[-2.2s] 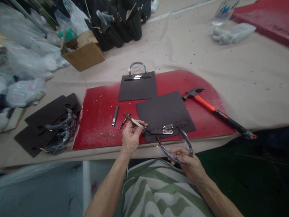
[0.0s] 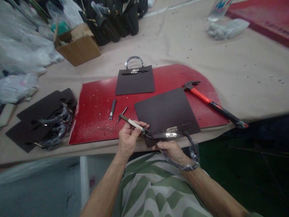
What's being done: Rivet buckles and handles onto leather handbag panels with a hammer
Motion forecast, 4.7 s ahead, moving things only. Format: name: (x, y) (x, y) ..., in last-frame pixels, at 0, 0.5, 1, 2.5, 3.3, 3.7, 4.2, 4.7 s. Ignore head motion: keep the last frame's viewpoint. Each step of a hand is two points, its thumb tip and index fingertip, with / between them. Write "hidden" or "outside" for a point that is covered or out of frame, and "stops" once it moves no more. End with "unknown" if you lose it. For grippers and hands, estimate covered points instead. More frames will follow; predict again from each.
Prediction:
dark leather handbag panel with handle: (167, 116) (166, 117) (163, 117) (161, 113) stops
claw hammer with orange and black handle: (210, 103) (210, 103) (210, 103) (210, 103) (212, 114) (192, 116) (203, 107) (204, 110)
two-pronged metal punch: (134, 124) (134, 122) (135, 122) (142, 121) (146, 121) (147, 122) (146, 122) (139, 127)
left hand: (141, 127)/(140, 124) (141, 126)/(141, 123) (142, 125)/(143, 123) (145, 126)/(148, 122) (147, 126)/(149, 122) (146, 126)/(149, 123) (146, 127)/(149, 122) (144, 126)/(145, 124)
right hand: (157, 144)/(153, 147) (156, 142)/(152, 146) (153, 139)/(154, 150) (173, 162)/(174, 171) (199, 103)/(208, 108) (184, 121)/(194, 127) (194, 104)/(200, 114) (187, 121)/(189, 120)

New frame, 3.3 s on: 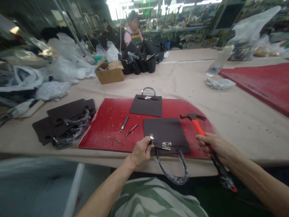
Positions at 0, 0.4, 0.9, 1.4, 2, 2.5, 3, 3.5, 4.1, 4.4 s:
dark leather handbag panel with handle: (165, 135) (165, 135) (165, 135) (165, 134) (167, 133) (168, 133) (166, 132) (165, 134) (161, 132) (159, 132)
claw hammer with orange and black handle: (207, 145) (190, 140) (200, 137) (201, 140) stops
two-pronged metal punch: (152, 140) (152, 140) (151, 141) (146, 143) (167, 131) (166, 132) (168, 133) (166, 132) (169, 133) (169, 135)
left hand: (152, 144)/(154, 141) (151, 144)/(154, 142) (151, 145)/(154, 141) (150, 144)/(150, 142) (174, 137)/(175, 136) (174, 139)/(174, 137) (174, 139)/(176, 138) (175, 139)/(175, 138) (173, 139)/(175, 137) (174, 141)/(176, 140)
right hand: (197, 133)/(203, 139) (185, 141)/(191, 148) (193, 134)/(198, 143) (187, 148)/(189, 147) (184, 146)/(182, 148) (182, 149)/(177, 151) (180, 148)/(175, 150) (181, 154)/(178, 158) (176, 149)/(176, 152) (177, 151)/(178, 156)

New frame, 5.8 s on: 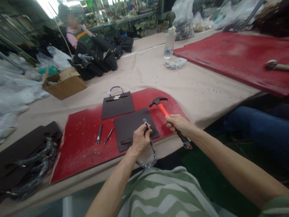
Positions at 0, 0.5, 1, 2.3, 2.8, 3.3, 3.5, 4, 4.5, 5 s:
claw hammer with orange and black handle: (171, 120) (176, 117) (182, 127) (176, 120) stops
two-pronged metal punch: (146, 125) (147, 125) (150, 125) (109, 124) (83, 139) (84, 145) stops
left hand: (150, 130)/(151, 128) (150, 130)/(152, 128) (151, 130)/(153, 129) (116, 127)/(116, 130) (88, 141)/(84, 145) (123, 145)/(127, 145) (120, 146)/(127, 146) (126, 145)/(133, 142) (100, 135)/(103, 133) (101, 133)/(99, 135)
right hand: (164, 117)/(167, 121) (171, 119)/(176, 126) (183, 125)/(190, 134) (154, 134)/(155, 132) (152, 131)/(149, 130) (152, 133)/(150, 135) (155, 132)/(151, 136) (148, 137)/(146, 131) stops

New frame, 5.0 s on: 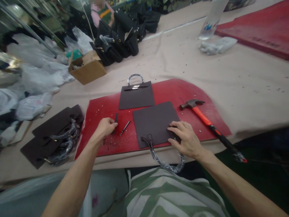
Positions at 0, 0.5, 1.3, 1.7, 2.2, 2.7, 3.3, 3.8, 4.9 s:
claw hammer with orange and black handle: (209, 124) (209, 124) (209, 124) (209, 124) (210, 126) (208, 128) (202, 145) (199, 124) (181, 123)
flat dark metal chisel punch: (116, 120) (140, 123) (150, 130) (152, 132) (156, 133) (157, 133) (157, 135) (156, 135) (156, 133)
left hand: (117, 124)/(115, 125) (145, 126)/(140, 122) (153, 133)/(153, 130) (154, 134)/(155, 132) (157, 136)/(158, 133) stops
right hand: (169, 138)/(168, 130) (169, 141)/(168, 131) (169, 140)/(168, 131) (176, 138)/(173, 129) (204, 126)/(208, 125) (199, 120)/(201, 127) (205, 143)/(210, 153) (190, 123)/(196, 131) (172, 126)/(178, 123)

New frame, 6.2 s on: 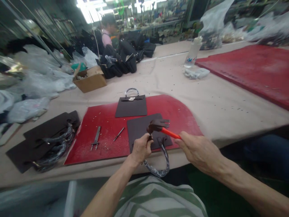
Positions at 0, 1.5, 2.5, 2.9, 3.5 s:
claw hammer with orange and black handle: (181, 138) (168, 130) (169, 133) (169, 133) (172, 129)
flat dark metal chisel punch: (150, 137) (112, 124) (106, 127) stops
thin round metal hole punch: (119, 134) (119, 134) (143, 132) (145, 134) (148, 138)
left hand: (150, 140)/(152, 138) (110, 126)/(109, 125) (148, 131)/(143, 131) (148, 134)/(145, 133) (149, 138)/(151, 139)
right hand: (179, 137)/(186, 145) (161, 133)/(166, 133) (161, 132)/(166, 133) (161, 133)/(166, 133) (168, 126)/(171, 133)

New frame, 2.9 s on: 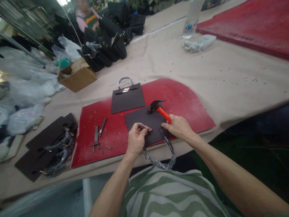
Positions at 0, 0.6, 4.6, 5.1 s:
dark leather handbag panel with handle: (147, 125) (147, 125) (43, 133) (58, 115)
claw hammer with orange and black handle: (172, 122) (174, 119) (157, 102) (157, 102)
thin round metal hole punch: (144, 128) (148, 133) (114, 128) (114, 128)
left hand: (148, 128)/(144, 127) (150, 133)/(153, 133) (64, 135)/(64, 134) (76, 114)/(72, 113)
right hand: (163, 123)/(168, 123) (169, 116)/(173, 124) (162, 124)/(163, 119) unknown

